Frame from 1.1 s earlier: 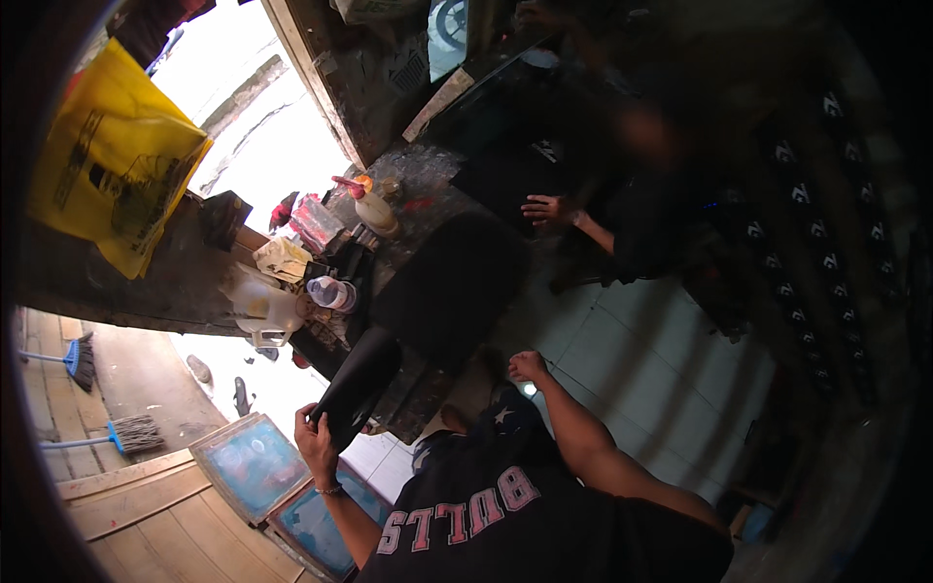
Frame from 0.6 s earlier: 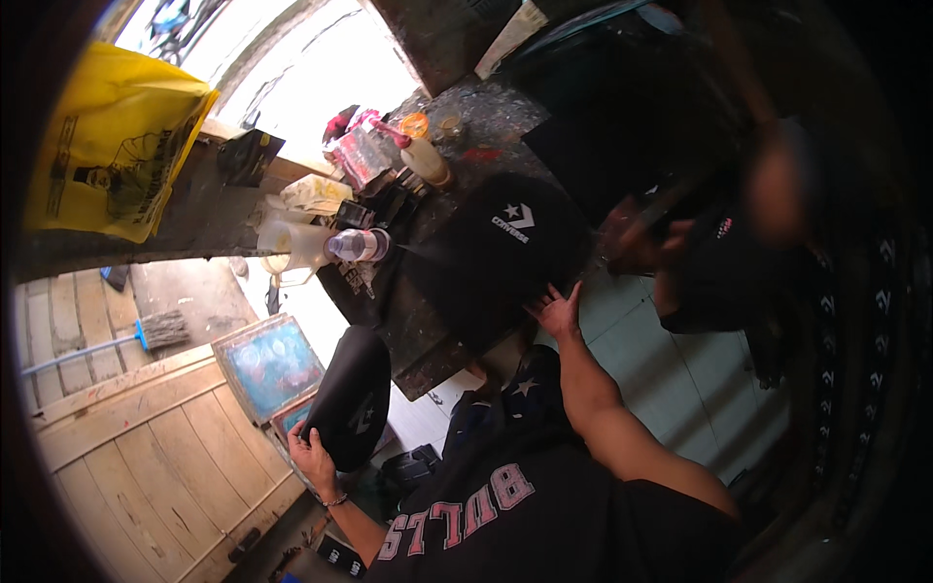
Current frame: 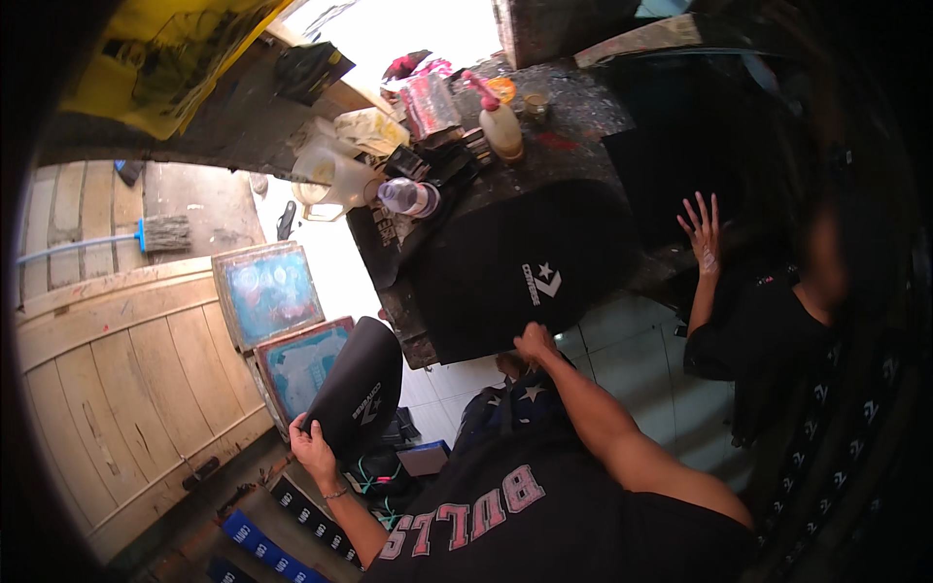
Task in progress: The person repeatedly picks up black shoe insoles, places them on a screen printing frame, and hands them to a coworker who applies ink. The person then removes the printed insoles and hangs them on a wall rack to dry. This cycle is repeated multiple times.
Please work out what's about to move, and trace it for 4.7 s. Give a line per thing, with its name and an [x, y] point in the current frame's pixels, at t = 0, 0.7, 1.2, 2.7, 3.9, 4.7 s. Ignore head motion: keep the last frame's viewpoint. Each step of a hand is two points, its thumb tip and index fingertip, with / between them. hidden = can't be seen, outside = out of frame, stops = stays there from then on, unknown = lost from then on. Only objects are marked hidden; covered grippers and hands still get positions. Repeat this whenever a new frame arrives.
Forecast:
black insole sheet with white Converse logo: [357, 391] [348, 404] [330, 365] [719, 449] [732, 425] [739, 499]
black insole sheet with white Converse logo: [507, 284] [505, 281] [478, 358] [695, 571] hidden hidden
left hand: [315, 421]/[308, 414] [297, 423]/[293, 415] [290, 397]/[286, 386] [735, 473]/[743, 470] [748, 443]/[750, 437] [750, 524]/[751, 523]
right hand: [519, 336]/[526, 336] [479, 245]/[483, 233] [520, 379]/[517, 366] outside unknown

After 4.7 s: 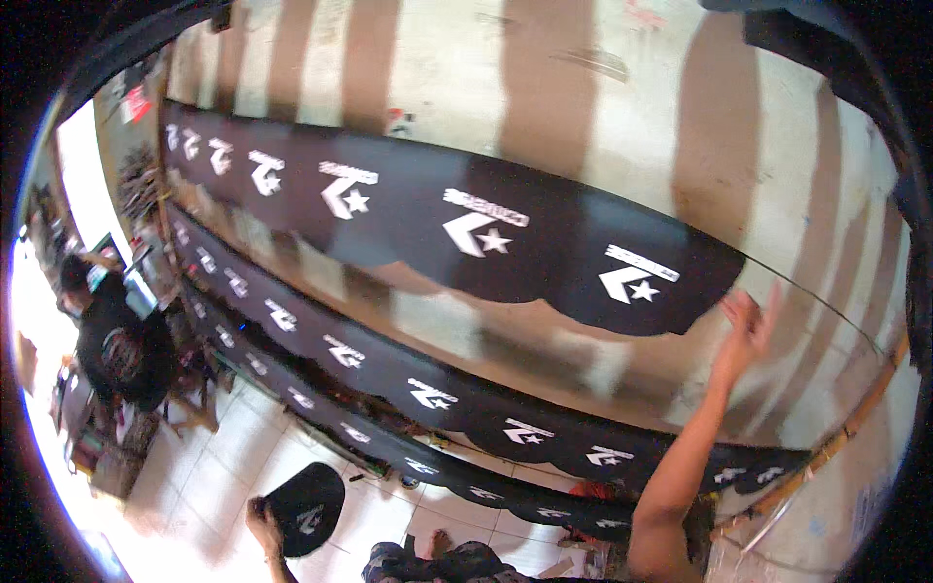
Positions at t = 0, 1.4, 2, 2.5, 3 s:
black insole sheet with white Converse logo: [305, 507] [724, 364] [741, 299] [731, 309] hidden
left hand: [267, 505]/[262, 501] [374, 542]/[372, 533] [441, 540]/[442, 531] [406, 579]/[399, 574] outside
right hand: [742, 306]/[765, 289] [849, 373]/[842, 384] [818, 279]/[811, 265] [806, 292]/[820, 274] [407, 440]/[414, 428]

